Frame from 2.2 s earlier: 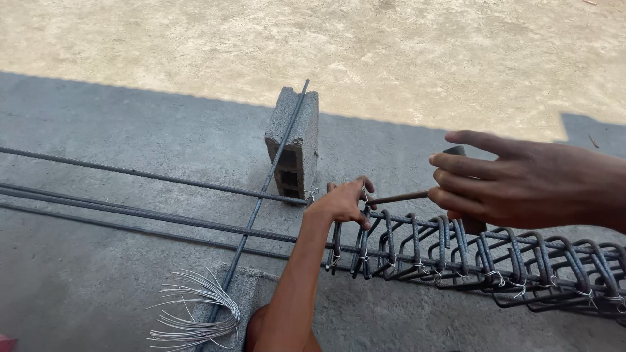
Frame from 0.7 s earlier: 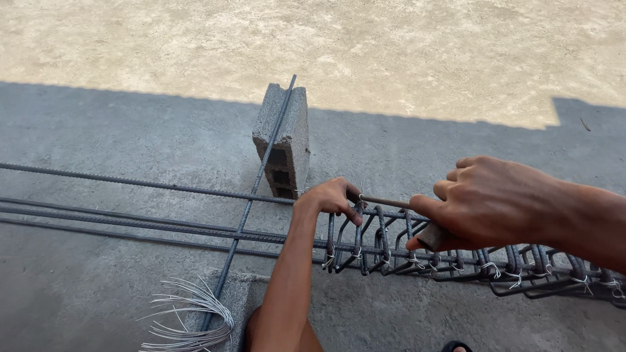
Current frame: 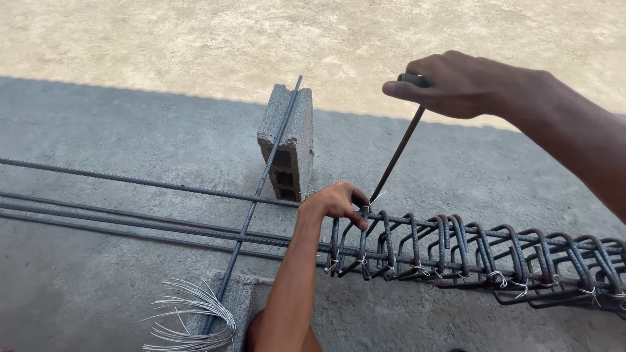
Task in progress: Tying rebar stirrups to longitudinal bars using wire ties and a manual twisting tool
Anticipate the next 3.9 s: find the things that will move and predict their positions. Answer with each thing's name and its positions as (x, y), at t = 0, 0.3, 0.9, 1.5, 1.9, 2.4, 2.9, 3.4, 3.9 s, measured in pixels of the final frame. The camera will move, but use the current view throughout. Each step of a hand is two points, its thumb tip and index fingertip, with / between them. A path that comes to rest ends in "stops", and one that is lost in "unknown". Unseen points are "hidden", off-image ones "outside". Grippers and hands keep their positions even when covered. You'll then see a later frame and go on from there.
T-handled metal wire twisting hook: (403, 143) (403, 145) (426, 161) (445, 187) (460, 199) (457, 247) (437, 267) (442, 263) (451, 263)
left hand: (365, 231)/(367, 207) (364, 231)/(367, 207) (363, 232)/(366, 208) (361, 233)/(364, 207) (363, 234)/(366, 208) (362, 232)/(364, 206) (362, 232)/(364, 206) (365, 235)/(367, 207) (373, 213)/(369, 203)
right hand: (392, 87)/(412, 95) (408, 82)/(420, 75) (450, 112)/(446, 114) (487, 167)/(490, 165) (520, 204)/(513, 192) (512, 276)/(517, 279) (490, 302)/(478, 324) (503, 294)/(485, 306) (479, 296)/(491, 310)

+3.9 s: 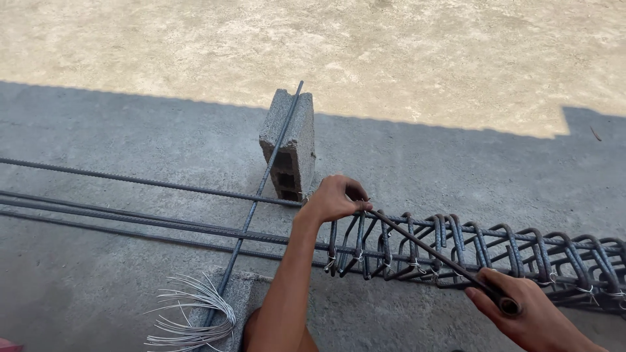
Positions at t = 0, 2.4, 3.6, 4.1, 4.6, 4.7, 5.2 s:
T-handled metal wire twisting hook: (445, 260) hidden hidden outside stops
left hand: (369, 210)/(366, 201) (365, 212)/(352, 217) (233, 337)/(221, 319) (222, 342)/(209, 336) (215, 347)/(215, 339) (211, 347)/(209, 340) (235, 332)/(230, 317)

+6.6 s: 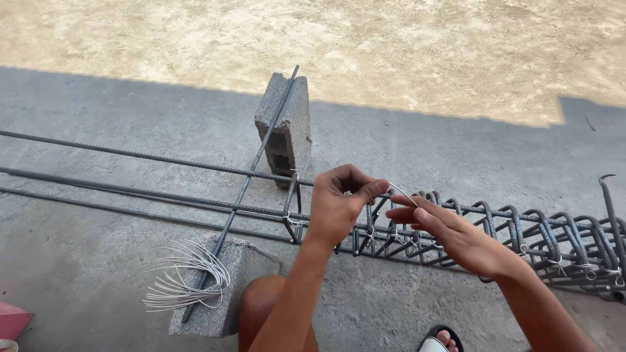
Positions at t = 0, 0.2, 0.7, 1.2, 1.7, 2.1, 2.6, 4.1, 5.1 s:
single thin silver tie wire: (401, 192) (421, 192) (414, 189) (410, 198) (403, 213) (403, 210) (399, 212) (385, 216) (376, 221)
left hand: (387, 186)/(376, 192) (417, 178)/(407, 187) (410, 177)/(409, 187) (409, 175)/(416, 199) (401, 178)/(404, 203) (404, 179)/(404, 203) (396, 179)/(402, 204) (359, 164)/(377, 191) (356, 166)/(367, 195)
right hand: (422, 209)/(396, 202) (431, 195)/(390, 212) (423, 184)/(411, 224) (420, 202)/(397, 223) (401, 227)/(391, 209) (401, 222)/(384, 226) (400, 227)/(390, 238) (399, 234)/(390, 237) (389, 241)/(381, 253)

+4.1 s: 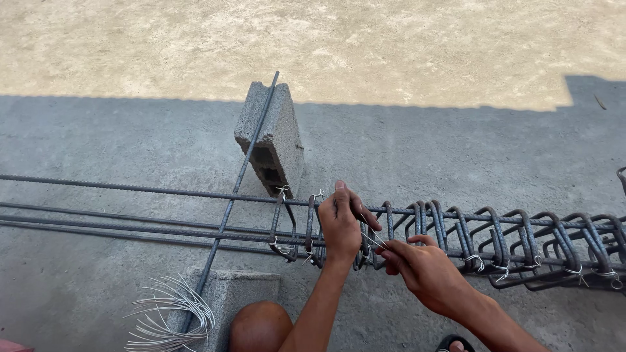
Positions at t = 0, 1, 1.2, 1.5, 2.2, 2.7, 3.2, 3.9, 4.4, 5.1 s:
single thin silver tie wire: (371, 238) (362, 245) (367, 216) (375, 203) (380, 206) (387, 230) (387, 229) (397, 228) (396, 227) (373, 215)
left hand: (337, 185)/(360, 212) (336, 185)/(350, 216) (335, 182)/(373, 196) (354, 194)/(399, 206) (356, 184)/(375, 193) (372, 209)/(370, 218) (383, 221)/(379, 227) (391, 209)/(400, 217) (394, 208)/(400, 214) (363, 191)/(354, 202)
right hand: (388, 256)/(380, 258) (378, 265)/(371, 279) (387, 253)/(379, 269) (396, 243)/(386, 260) (409, 230)/(395, 245) (411, 242)/(421, 256) (399, 233)/(393, 228) (438, 252)/(427, 253) (436, 250)/(426, 256) (397, 227)/(395, 232)

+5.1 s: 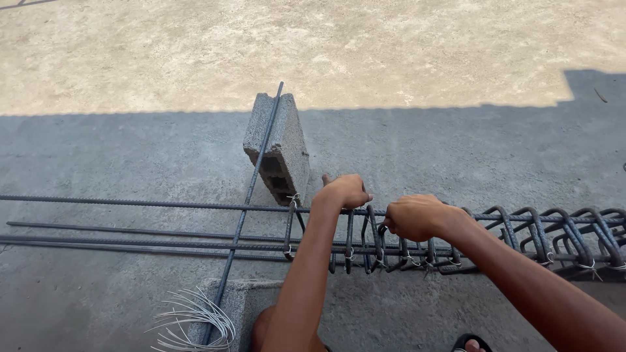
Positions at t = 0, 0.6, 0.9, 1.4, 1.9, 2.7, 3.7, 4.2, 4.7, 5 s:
T-handled metal wire twisting hook: outside outside outside outside outside outside outside outside (595, 199) (449, 241)
single thin silver tie wire: (377, 217) hidden hidden hidden hidden hidden (371, 210) (366, 205) stops
left hand: (365, 194)/(357, 205) (359, 192)/(356, 201) (361, 187)/(358, 194) (366, 193)/(367, 199) (360, 203)/(371, 206) (364, 203)/(365, 211) (365, 209)/(368, 202) (366, 207)/(366, 199) (367, 190)/(368, 199) (369, 190)/(370, 198)
right hand: (400, 229)/(399, 234) (392, 230)/(382, 218) (397, 222)/(388, 212) (382, 193)/(386, 183) (380, 197)/(383, 183) (375, 184)/(377, 188) unknown

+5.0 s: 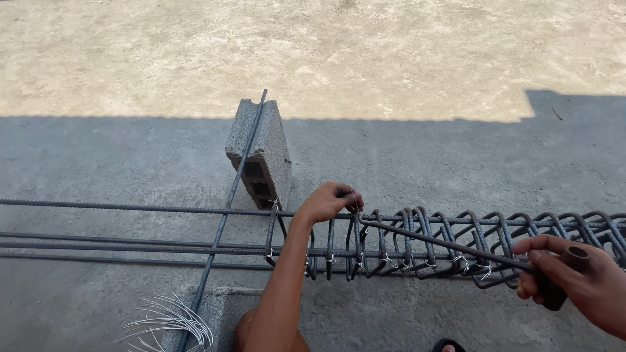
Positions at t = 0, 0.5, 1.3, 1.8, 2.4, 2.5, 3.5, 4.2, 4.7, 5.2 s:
T-handled metal wire twisting hook: (465, 249) (426, 222) (410, 230) (422, 219) (408, 193) (402, 196) (452, 206) (435, 198) (431, 225) (344, 256)
left hand: (360, 197)/(361, 205) (360, 198)/(361, 203) (359, 197)/(360, 205) (360, 195)/(360, 204) (361, 219)/(364, 203) (362, 217)/(364, 204) (362, 218)/(364, 208) (366, 199)/(364, 203) (367, 203)/(365, 201) (365, 197)/(360, 198)
right hand: (541, 249)/(517, 252) (502, 217)/(498, 203) (486, 327)/(508, 259) (502, 297)/(509, 247) (525, 274)/(512, 243) (524, 281)/(512, 250) (510, 169)/(503, 193) (511, 188)/(506, 171) (526, 306)/(527, 261) (507, 293)/(511, 266)

